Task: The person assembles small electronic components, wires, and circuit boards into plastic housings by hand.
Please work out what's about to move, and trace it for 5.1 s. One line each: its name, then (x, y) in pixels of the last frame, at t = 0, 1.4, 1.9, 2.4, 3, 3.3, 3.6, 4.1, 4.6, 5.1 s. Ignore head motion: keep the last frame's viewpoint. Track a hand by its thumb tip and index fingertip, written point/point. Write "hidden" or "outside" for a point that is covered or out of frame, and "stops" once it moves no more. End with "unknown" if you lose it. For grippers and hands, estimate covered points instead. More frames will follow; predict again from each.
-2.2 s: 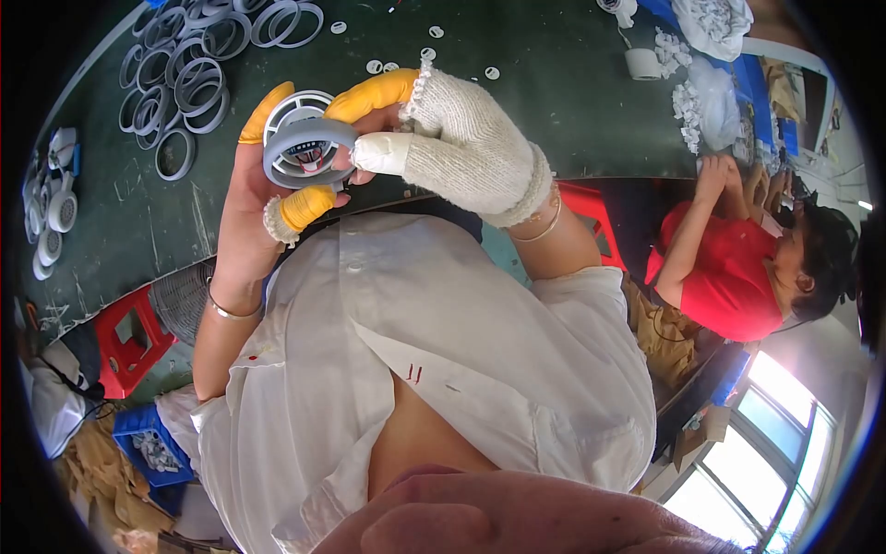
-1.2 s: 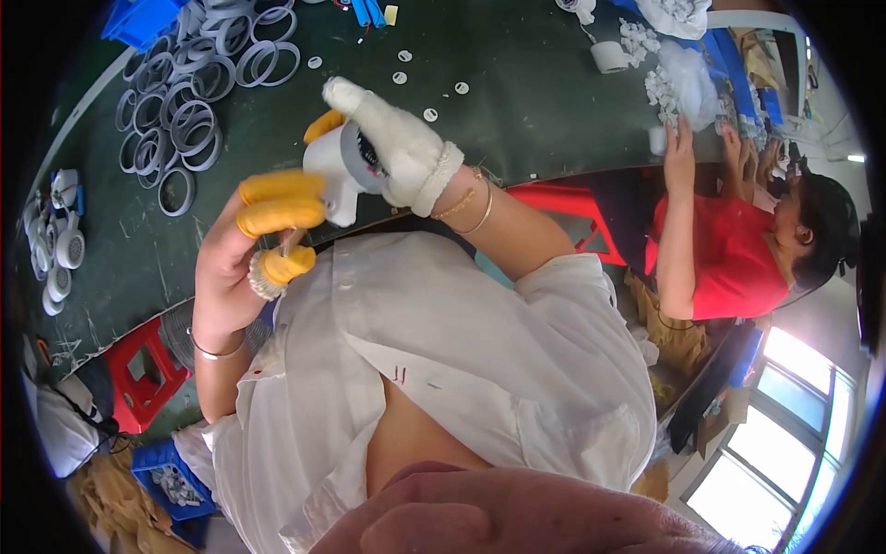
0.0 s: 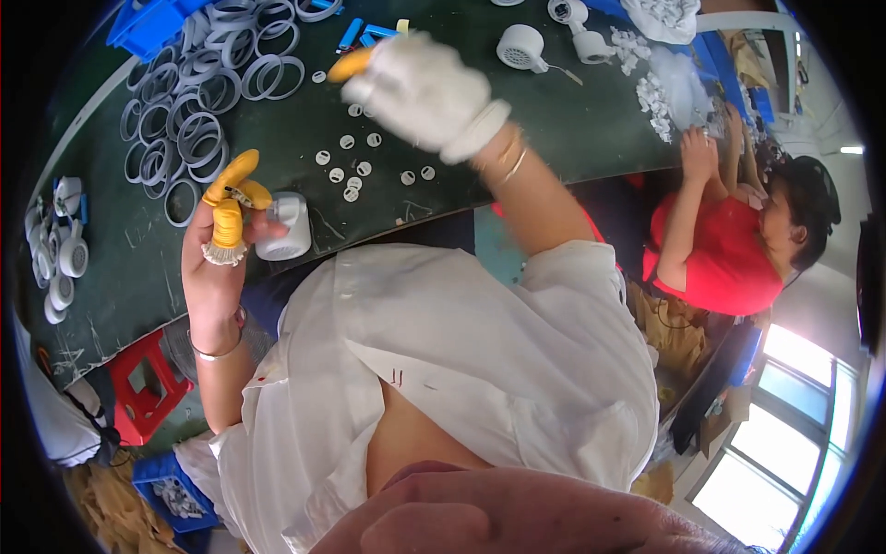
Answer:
white plastic fan housing with wired circuit board: (282, 226) (327, 185) (342, 206) (245, 215) (174, 227) (72, 210) (86, 241) stops
blue battery with wires: hidden hidden hidden hidden (154, 205) (120, 205) (88, 205) stops
white plastic fan housing with wired circuit board: (521, 47) (521, 47) (521, 47) (521, 47) (521, 47) (487, 47) (217, 163) (235, 208) (297, 209) (292, 158)
grey plastic ring: (262, 78) (262, 78) (262, 78) (262, 78) (262, 78) (262, 78) (262, 78) (295, 134) (327, 161) (310, 189)
left hand: (239, 208)/(251, 164) (289, 170)/(293, 142) (297, 184)/(303, 165) (290, 180)/(282, 161) (98, 239)/(89, 224) (109, 206)/(91, 187) (203, 182)/(215, 147) (210, 220)/(236, 166) (306, 209)/(291, 150) (315, 221)/(276, 136)
right hand: (370, 100)/(364, 79) (336, 164)/(350, 139) (337, 185)/(345, 161) (326, 185)/(336, 161) (450, 68)/(478, 61) (473, 64)/(512, 49) (272, 170)/(276, 137) (352, 125)/(342, 125) (373, 169)/(362, 169) (347, 187)/(350, 169)

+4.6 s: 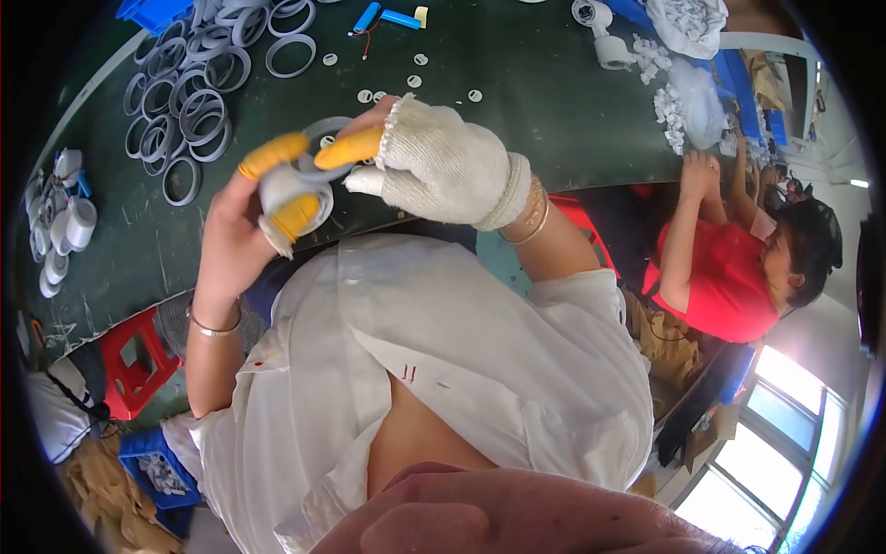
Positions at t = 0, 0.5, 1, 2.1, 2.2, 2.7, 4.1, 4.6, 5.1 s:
white plastic fan housing with wired circuit board: (293, 197) (291, 144) (293, 153) (315, 172) (321, 175) (366, 129) (320, 184) (326, 200) hidden
grey plastic ring: (327, 148) (306, 178) (305, 175) (315, 175) (323, 178) (387, 127) hidden hidden hidden
blue battery with wires: (367, 17) (367, 17) (367, 17) (367, 17) (367, 17) (367, 17) hidden hidden (356, 172)
left hand: (303, 197)/(291, 135) (310, 211)/(276, 119) (324, 212)/(277, 125) (337, 216)/(291, 132) (348, 222)/(304, 137) (323, 256)/(272, 139) (298, 171)/(295, 145) (282, 169)/(289, 143) unknown
right hand: (375, 159)/(363, 158) (345, 178)/(350, 159) (348, 191)/(348, 160) (342, 170)/(347, 127) (338, 167)/(340, 115) (385, 68)/(351, 93) (331, 162)/(338, 136) (327, 172)/(344, 146) (327, 175)/(345, 156)

